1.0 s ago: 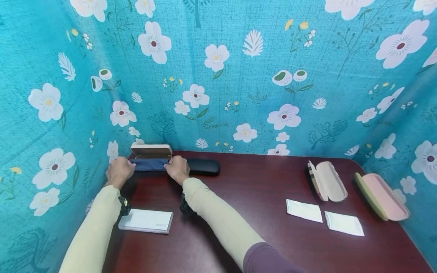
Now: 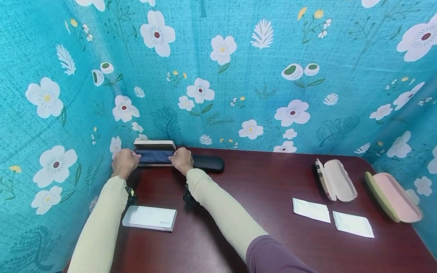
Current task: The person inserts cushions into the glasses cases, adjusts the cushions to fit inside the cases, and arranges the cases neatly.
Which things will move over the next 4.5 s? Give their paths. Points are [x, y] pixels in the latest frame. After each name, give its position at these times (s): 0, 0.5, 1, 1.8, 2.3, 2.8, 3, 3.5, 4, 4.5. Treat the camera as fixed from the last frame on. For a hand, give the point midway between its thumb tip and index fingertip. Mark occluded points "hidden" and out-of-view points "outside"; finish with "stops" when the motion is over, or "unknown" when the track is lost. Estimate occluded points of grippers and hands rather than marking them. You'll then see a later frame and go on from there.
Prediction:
left hand: [141, 159] [143, 157] [143, 158] [141, 160] [143, 151] [159, 141] [163, 145] [164, 151] [161, 154] [161, 155]
right hand: [174, 159] [174, 158] [173, 158] [174, 155] [175, 147] [168, 150] [167, 152] [167, 153] [167, 156] [167, 157]

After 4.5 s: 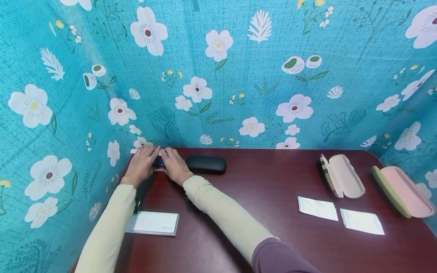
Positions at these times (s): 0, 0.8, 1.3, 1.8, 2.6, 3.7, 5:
left hand: [160, 157] [158, 159] [156, 168] [163, 160] [172, 165] [201, 179] [238, 193]
right hand: [166, 159] [166, 159] [167, 166] [163, 167] [178, 169] [208, 184] [254, 186]

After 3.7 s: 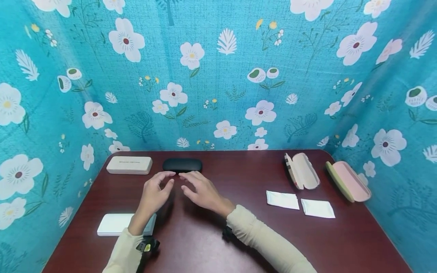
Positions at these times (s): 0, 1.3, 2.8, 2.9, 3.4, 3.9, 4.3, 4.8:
plaid glasses case with cream lining: [301, 171] [301, 171] [301, 168] [301, 168] [300, 168] [299, 167] [297, 168] [288, 167]
left hand: [177, 177] [212, 188] [214, 192] [214, 192] [212, 194] [211, 196] stops
right hand: [183, 181] [226, 182] [291, 165] [293, 167] [293, 178] [293, 178] [290, 177] [283, 175]

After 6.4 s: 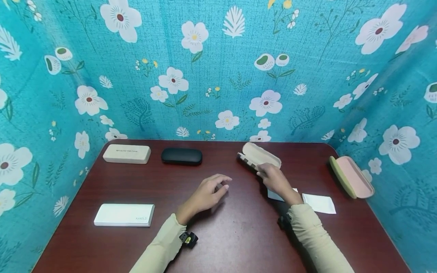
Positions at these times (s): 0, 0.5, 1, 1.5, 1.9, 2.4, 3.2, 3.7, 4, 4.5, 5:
plaid glasses case with cream lining: [259, 159] [250, 161] [243, 163] [240, 164] [236, 166] [231, 167] stops
white cloth cushion: [277, 196] [277, 196] [277, 196] [277, 196] [277, 196] [277, 196] [277, 196] [277, 196] [277, 196] [277, 196] [288, 195]
left hand: [233, 184] [232, 185] [230, 184] [228, 185] [227, 185] [227, 186] [238, 188] [254, 190] [262, 190] [271, 189] [273, 194]
right hand: [262, 174] [255, 175] [250, 176] [249, 178] [247, 179] [243, 180] [255, 174] [278, 173] [293, 177] [302, 190] [300, 193]

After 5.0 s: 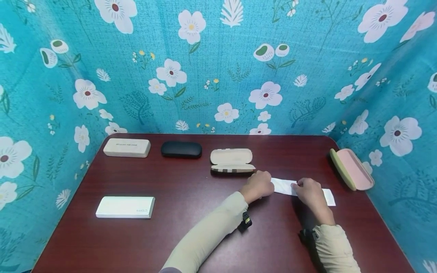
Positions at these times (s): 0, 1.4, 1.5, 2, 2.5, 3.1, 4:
white cloth cushion: [283, 187] [285, 188] [286, 188] [283, 188] [282, 189] [279, 178] [247, 163]
left hand: [272, 187] [277, 186] [277, 188] [276, 188] [274, 189] [271, 179] [240, 162]
right hand: [300, 186] [300, 189] [301, 190] [300, 192] [297, 189] [294, 177] [265, 160]

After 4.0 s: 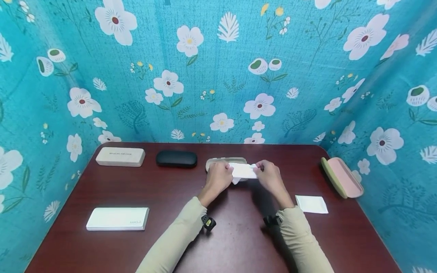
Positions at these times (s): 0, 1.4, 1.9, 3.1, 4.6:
white cloth cushion: [243, 171] [230, 171] [229, 174] stops
left hand: [235, 170] [220, 172] [221, 173] [224, 159] [226, 170]
right hand: [259, 168] [244, 169] [243, 175] [241, 162] [239, 171]

